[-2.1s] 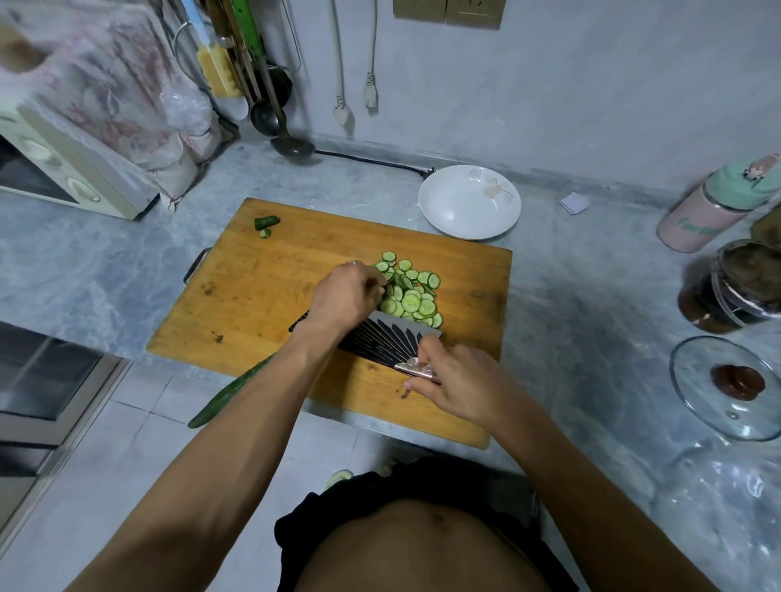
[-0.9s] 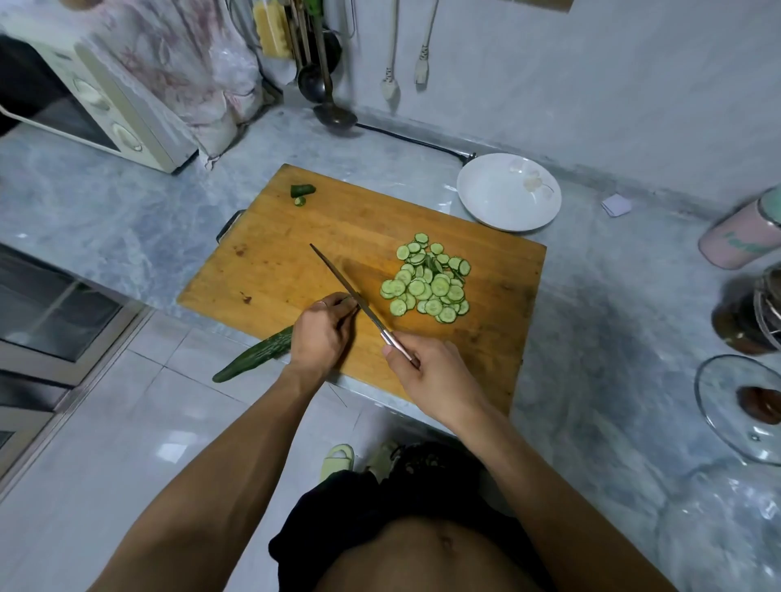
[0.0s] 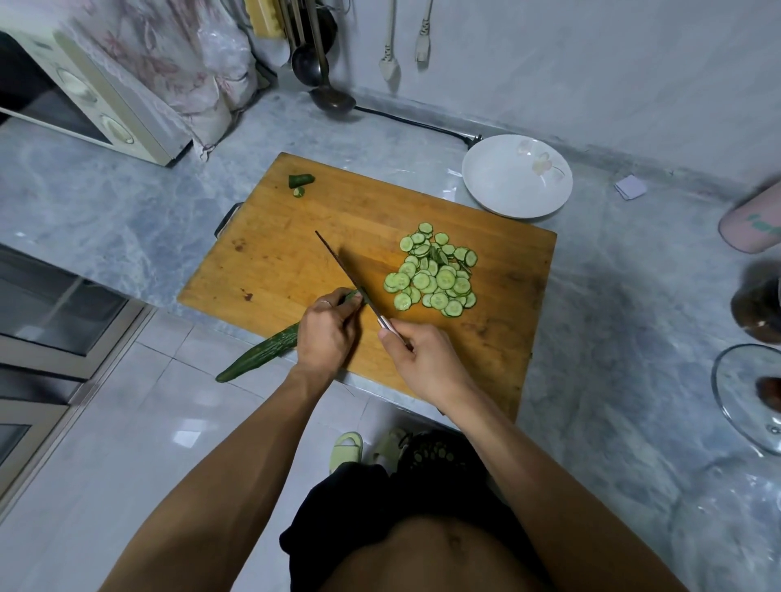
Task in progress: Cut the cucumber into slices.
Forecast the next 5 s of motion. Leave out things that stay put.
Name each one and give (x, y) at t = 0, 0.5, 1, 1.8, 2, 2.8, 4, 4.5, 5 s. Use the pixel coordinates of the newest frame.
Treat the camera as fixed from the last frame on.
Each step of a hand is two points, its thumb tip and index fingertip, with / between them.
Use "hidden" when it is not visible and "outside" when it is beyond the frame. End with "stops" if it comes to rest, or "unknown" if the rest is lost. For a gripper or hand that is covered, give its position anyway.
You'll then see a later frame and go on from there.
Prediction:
kitchen knife: (365, 297) (382, 296) (370, 309) (392, 294) (377, 305) (366, 303) (367, 301) stops
right hand: (383, 327)/(389, 349) (402, 330)/(403, 352) (390, 342)/(395, 361) (410, 325)/(405, 343) (396, 337)/(401, 359) (380, 335)/(396, 362) (381, 333)/(389, 357) (382, 323)/(395, 350) (388, 329)/(398, 356)

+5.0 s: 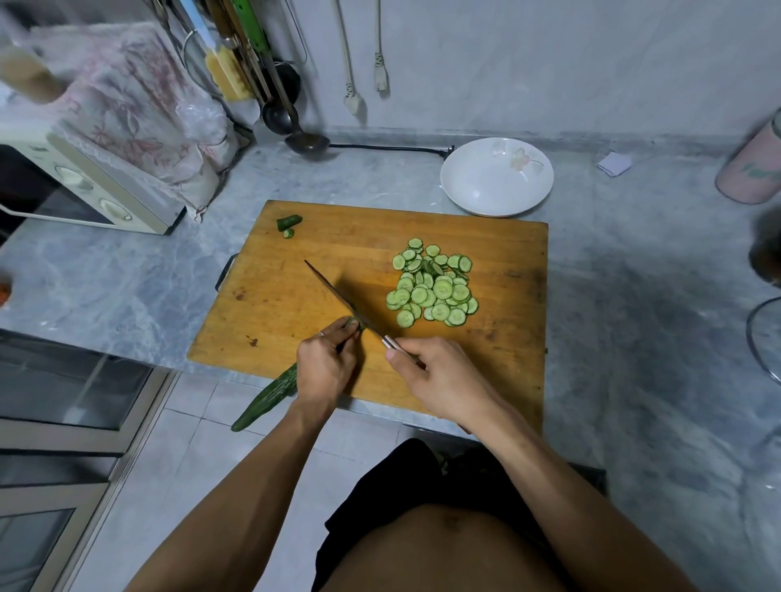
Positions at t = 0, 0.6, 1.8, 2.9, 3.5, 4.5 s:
right hand: (388, 347)/(403, 373) (384, 351)/(405, 380) (388, 360)/(405, 384) (387, 348)/(404, 373) (385, 363)/(405, 387) (380, 347)/(392, 371)

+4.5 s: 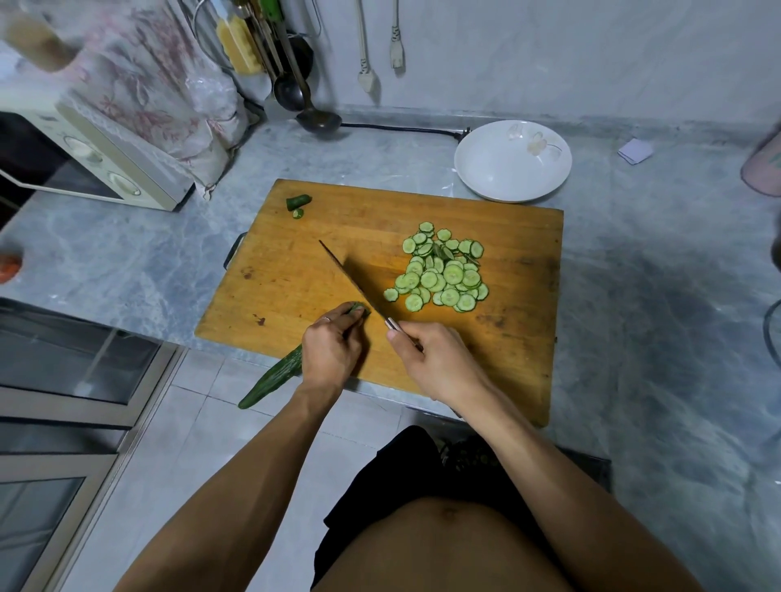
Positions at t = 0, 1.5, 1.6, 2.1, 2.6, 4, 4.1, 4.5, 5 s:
kitchen knife: (370, 300) (368, 304) (377, 297) (370, 310) (363, 309) (434, 310) stops
left hand: (354, 327)/(361, 313) (353, 328)/(360, 312) (356, 327)/(361, 312) (354, 325)/(359, 316) (353, 327)/(361, 318) (417, 274)/(409, 262) (421, 273)/(412, 260) (423, 267)/(413, 252) (420, 263)/(413, 256)
right hand: (389, 328)/(400, 354) (387, 330)/(407, 357) (396, 326)/(412, 354) (396, 341)/(416, 368) (383, 336)/(409, 365) (456, 346)/(466, 323) (457, 350)/(465, 325) stops

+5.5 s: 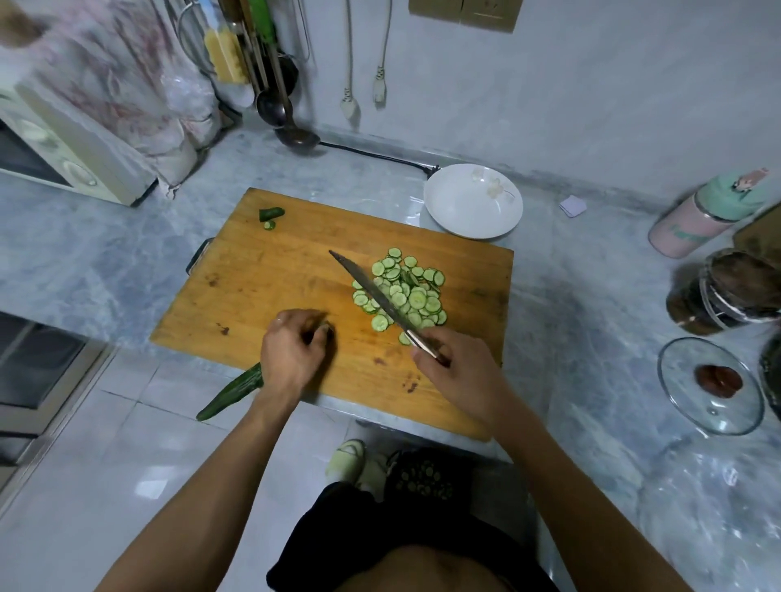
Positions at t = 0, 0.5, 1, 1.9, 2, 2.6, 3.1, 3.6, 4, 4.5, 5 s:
kitchen knife: (387, 306) (341, 334) (334, 334) (360, 315) (370, 310) (358, 327) (353, 316) (365, 318) (361, 330) (356, 325) (370, 320)
long green cucumber: (256, 376) (260, 377) (260, 375) (266, 371) (275, 364) stops
left hand: (322, 328)/(320, 315) (326, 340)/(326, 334) (320, 341)/(324, 335) (325, 332)/(327, 318) (335, 330)/(337, 317) (341, 331)/(338, 328) (344, 330)/(341, 324) (340, 331)/(340, 324) stops
right hand: (414, 347)/(412, 338) (368, 365)/(363, 353) (359, 365)/(356, 368) (382, 344)/(381, 362) (394, 337)/(383, 342) (381, 357)/(378, 373) (375, 344)/(368, 358) (390, 348)/(380, 359) (388, 361)/(375, 367) (377, 355)/(376, 378) (394, 349)/(384, 361)

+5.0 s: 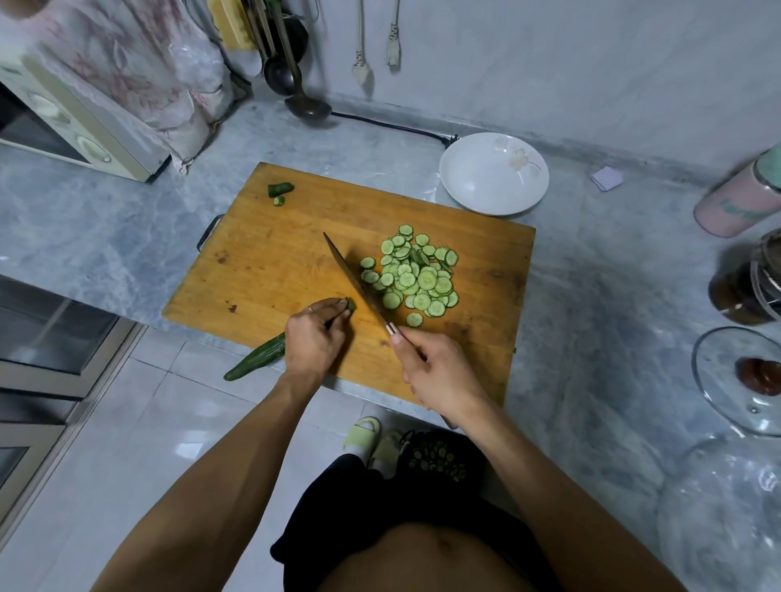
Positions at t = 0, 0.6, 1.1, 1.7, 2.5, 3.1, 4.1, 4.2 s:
kitchen knife: (371, 302) (352, 307) (367, 295) (355, 309) (373, 294) (352, 314) stops
right hand: (395, 332)/(385, 345) (374, 338)/(369, 354) (389, 324)/(384, 341) (378, 341)/(381, 367) (397, 322)/(392, 342) (375, 346)/(377, 368) (380, 338)/(377, 356) (380, 342)/(377, 362)

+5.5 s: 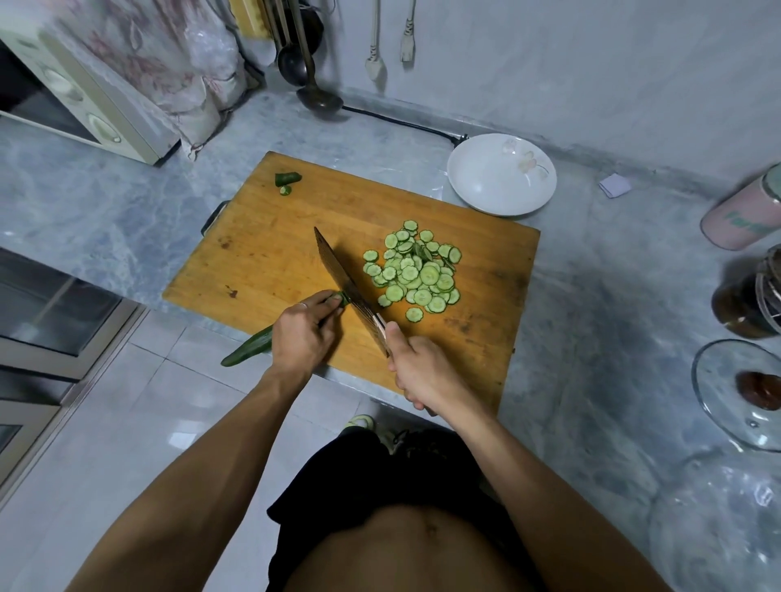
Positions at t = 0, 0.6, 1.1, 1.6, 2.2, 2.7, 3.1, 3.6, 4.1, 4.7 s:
kitchen knife: (358, 299) (351, 304) (348, 297) (362, 299) (342, 303) (371, 290) (348, 298) (347, 305) (346, 305) (367, 290)
right hand: (388, 318)/(390, 359) (381, 329)/(386, 381) (379, 317)/(381, 369) (393, 322)/(395, 377) (371, 328)/(379, 384) (398, 308)/(404, 367) (379, 321)/(393, 380) (373, 332)/(387, 390) (376, 329)/(383, 386) (392, 311)/(398, 368)

